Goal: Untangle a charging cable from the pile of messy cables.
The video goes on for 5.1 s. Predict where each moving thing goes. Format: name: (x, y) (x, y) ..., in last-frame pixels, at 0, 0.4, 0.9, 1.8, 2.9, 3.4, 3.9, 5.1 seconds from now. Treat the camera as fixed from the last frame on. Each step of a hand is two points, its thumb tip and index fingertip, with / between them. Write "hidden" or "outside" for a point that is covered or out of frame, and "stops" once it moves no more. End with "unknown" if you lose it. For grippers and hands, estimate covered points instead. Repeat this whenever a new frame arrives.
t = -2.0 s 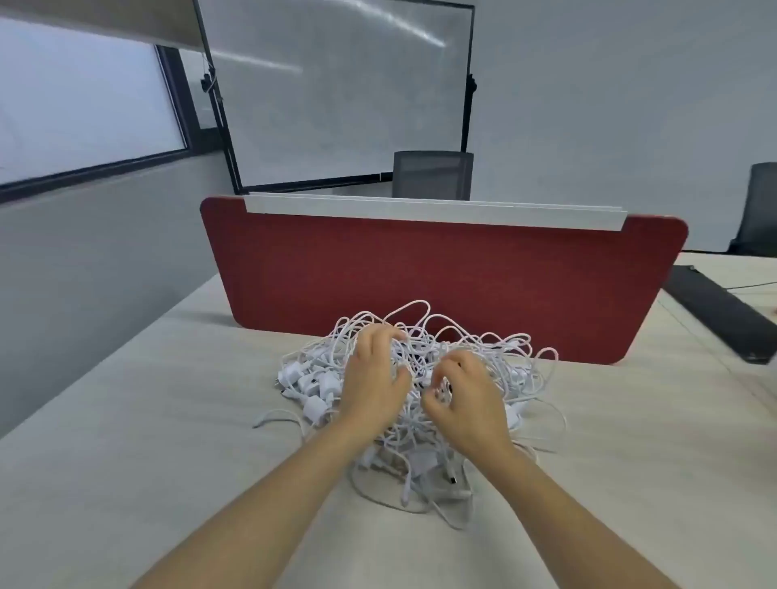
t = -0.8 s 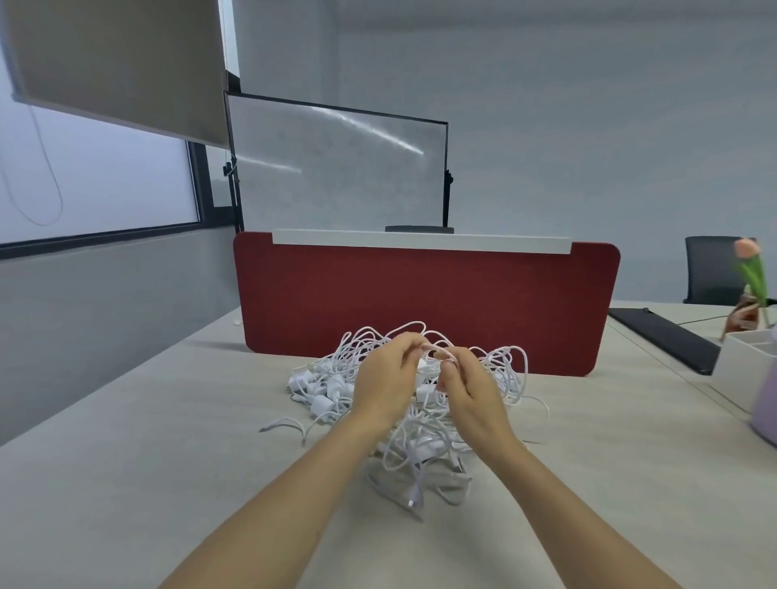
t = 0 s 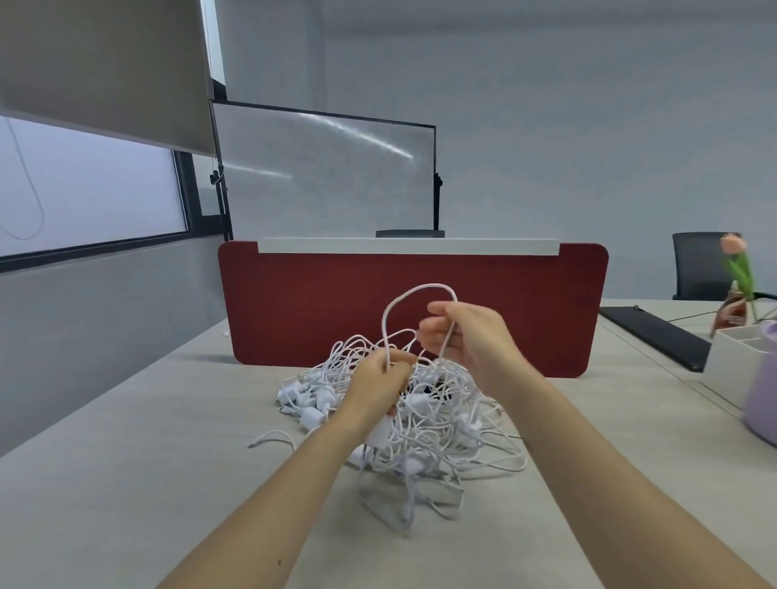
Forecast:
white charging cable with plug: (388, 355) (401, 356) (398, 346) (418, 347) (388, 340) (397, 349) (344, 303) (380, 337)
pile of tangled white cables: (407, 419) (406, 425) (406, 425) (406, 425) (406, 425) (406, 425) (410, 430) (412, 445)
left hand: (404, 367)/(416, 360) (433, 370)/(432, 374) (408, 344)/(412, 362) (426, 345)/(432, 354) (375, 328)/(414, 348) (409, 345)/(408, 367) (353, 290)/(362, 304) (418, 332)/(414, 350)
right hand: (444, 313)/(428, 314) (426, 310)/(408, 310) (424, 364)/(405, 354) (423, 358)/(409, 380) (415, 349)/(404, 372) (408, 363)/(408, 392) (447, 374)/(442, 397) (414, 345)/(420, 377)

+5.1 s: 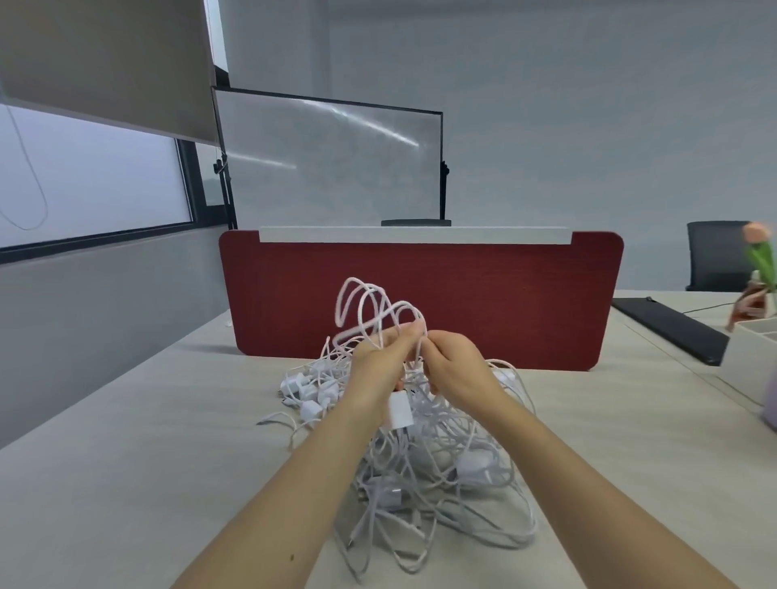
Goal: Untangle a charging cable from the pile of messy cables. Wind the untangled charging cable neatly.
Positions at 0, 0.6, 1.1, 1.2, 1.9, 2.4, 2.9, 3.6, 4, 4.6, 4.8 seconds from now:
white charging cable with plug: (384, 328) (367, 331) (378, 323) (376, 330) (348, 344) (343, 391) (324, 447) (328, 446) (282, 466) (199, 491) (237, 453)
pile of tangled white cables: (415, 443) (415, 447) (421, 439) (424, 439) (419, 443) (429, 431) (413, 415) (415, 391) stops
left hand: (423, 323)/(418, 341) (398, 320)/(406, 331) (419, 318)/(416, 329) (427, 311)/(421, 330) (388, 328)/(381, 345) (374, 369)/(365, 377) (360, 405)/(363, 423) (374, 439)/(365, 405) (330, 456)/(330, 428) (239, 483)/(242, 482) (269, 462)/(266, 455)
right hand: (419, 336)/(425, 370) (429, 382)/(430, 403) (437, 314)/(430, 339) (420, 317)/(417, 345) (455, 381)/(450, 398) (376, 440)/(388, 407) (373, 480)/(386, 415) (397, 421)/(414, 382) (378, 422)/(381, 399) (186, 448)/(179, 437) (262, 398)/(251, 394)

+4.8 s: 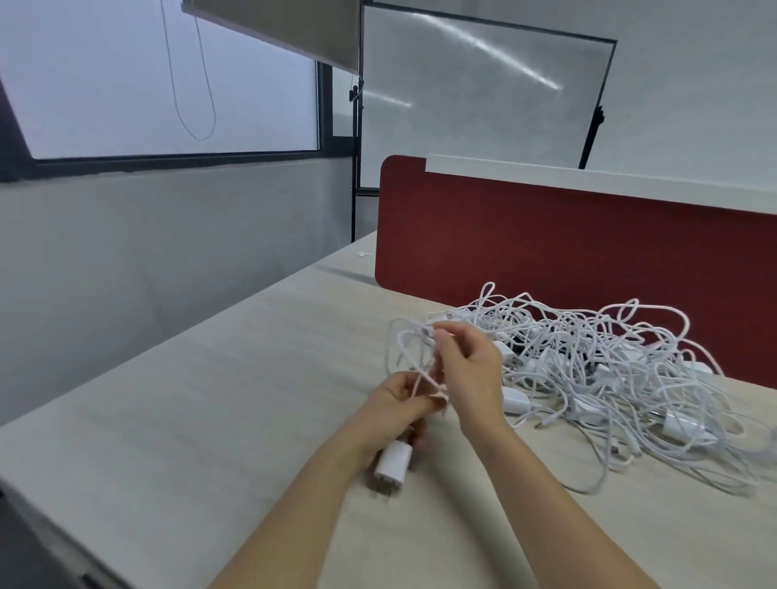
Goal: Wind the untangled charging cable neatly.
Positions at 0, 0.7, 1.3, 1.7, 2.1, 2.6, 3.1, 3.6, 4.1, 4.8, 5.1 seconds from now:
white charging cable with plug: (410, 383) (445, 439) (434, 449) (437, 442) (432, 442) (438, 466) (447, 483) (447, 492) (449, 462) (444, 456) (441, 457)
left hand: (440, 400)/(435, 392) (449, 396)/(466, 401) (434, 362)/(438, 416) (432, 364)/(464, 380) (406, 366)/(432, 391) (443, 400)/(455, 420) (489, 418)/(488, 467) (484, 399)/(499, 453) (444, 375)/(482, 395) (430, 372)/(479, 389) (420, 370)/(455, 402)
right hand: (439, 335)/(431, 328) (554, 404)/(546, 374) (477, 437)/(464, 425) (480, 443)/(476, 439) (479, 465)/(492, 477) (504, 443)/(519, 462) (502, 431)/(499, 430) (510, 435)/(509, 441) (508, 447)/(503, 447) (502, 440)/(492, 431) (476, 463)/(459, 450)

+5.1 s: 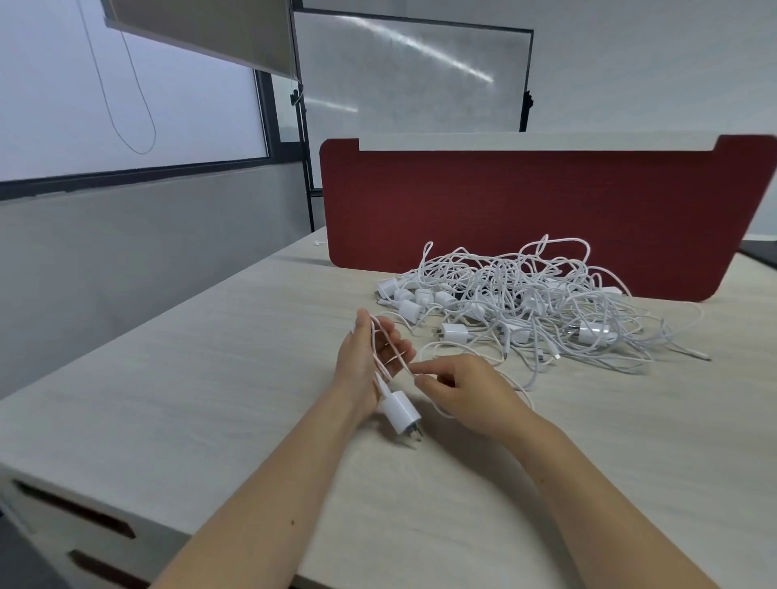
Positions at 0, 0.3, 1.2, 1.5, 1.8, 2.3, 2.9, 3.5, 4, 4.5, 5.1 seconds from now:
white charging cable with plug: (388, 376) (380, 389) (401, 404) (395, 408) (389, 394) (379, 383) (377, 391) (398, 405) (396, 396) (387, 374) (383, 396)
left hand: (363, 308)/(394, 327) (350, 313)/(368, 334) (437, 330)/(437, 391) (448, 346)/(429, 383) (402, 314)/(430, 343) (356, 305)/(374, 324) (380, 326)/(388, 347) (434, 330)/(457, 388) (415, 320)/(437, 349) (370, 307)/(398, 319) (407, 319)/(413, 358)
right hand: (418, 374)/(404, 370) (415, 394)/(442, 407) (438, 357)/(452, 365) (443, 351)/(435, 354) (434, 377)/(435, 378) (430, 383)/(435, 389) (428, 370)/(456, 380) (427, 357)/(457, 370) (442, 345)/(444, 386) (422, 382)/(418, 397) (432, 359)/(436, 374)

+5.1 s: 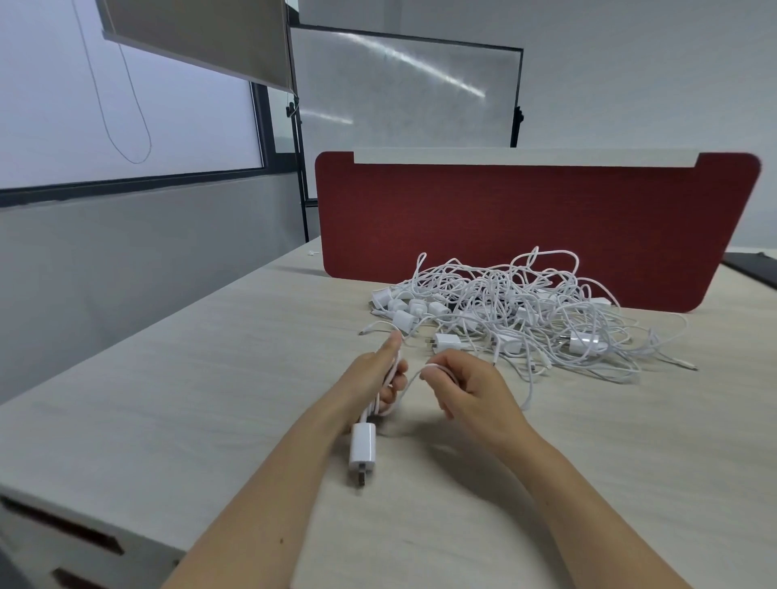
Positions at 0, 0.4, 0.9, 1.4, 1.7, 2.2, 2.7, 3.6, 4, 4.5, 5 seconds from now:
white charging cable with plug: (376, 407) (388, 417) (383, 412) (381, 387) (365, 390) (385, 409) (384, 419) (369, 383) (368, 384) (366, 393) (392, 414)
left hand: (401, 329)/(406, 368) (439, 345)/(434, 405) (416, 335)/(429, 369) (362, 318)/(394, 331) (349, 322)/(361, 337) (421, 342)/(422, 380) (445, 358)/(425, 391) (349, 312)/(365, 331) (355, 323)/(366, 339) (362, 326)/(370, 341) (439, 353)/(434, 392)
right hand: (425, 369)/(429, 384) (431, 363)/(433, 364) (442, 386)/(423, 363) (432, 392)/(407, 371) (424, 405)/(419, 406) (426, 365)/(424, 375) (445, 357)/(434, 347) (420, 401)/(425, 410) (422, 391)/(434, 408) (415, 393)/(450, 413) (435, 350)/(444, 376)

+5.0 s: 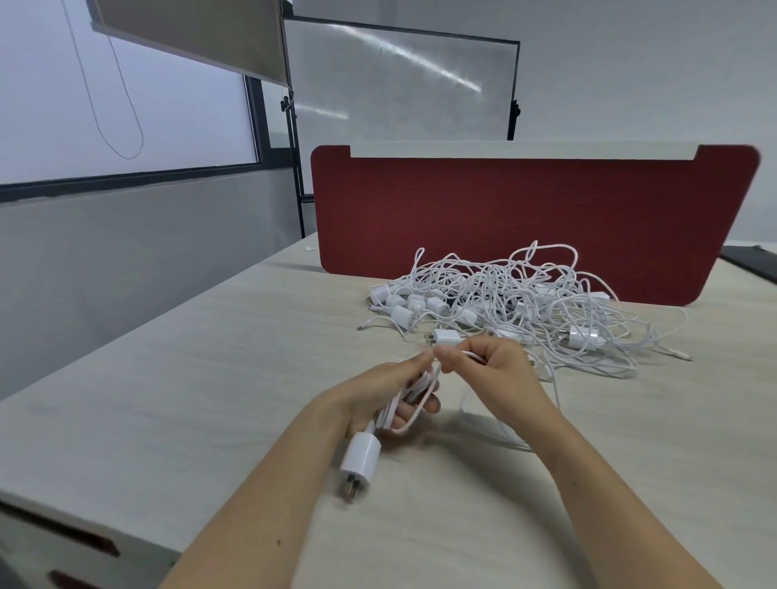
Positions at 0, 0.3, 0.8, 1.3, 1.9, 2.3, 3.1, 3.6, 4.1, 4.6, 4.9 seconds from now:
white charging cable with plug: (392, 410) (397, 411) (403, 424) (456, 350) (459, 373) (452, 358) (454, 378) (468, 376) (447, 380) (461, 387) (456, 365)
left hand: (438, 349)/(434, 388) (448, 339)/(454, 400) (454, 425)/(461, 416) (460, 350)/(446, 343) (450, 335)/(439, 358) (431, 316)/(427, 348) (439, 319)/(439, 359) (457, 322)/(455, 361) (437, 331)/(426, 366) (449, 342)/(446, 377) (437, 317)/(436, 359)
right hand: (435, 346)/(444, 372) (436, 342)/(450, 366) (431, 370)/(448, 380) (462, 327)/(472, 340) (463, 331)/(463, 349) (440, 361)/(434, 376) (445, 334)/(455, 356) (458, 324)/(466, 343) (454, 349)/(464, 358) (451, 338)/(459, 344) (439, 333)/(445, 360)

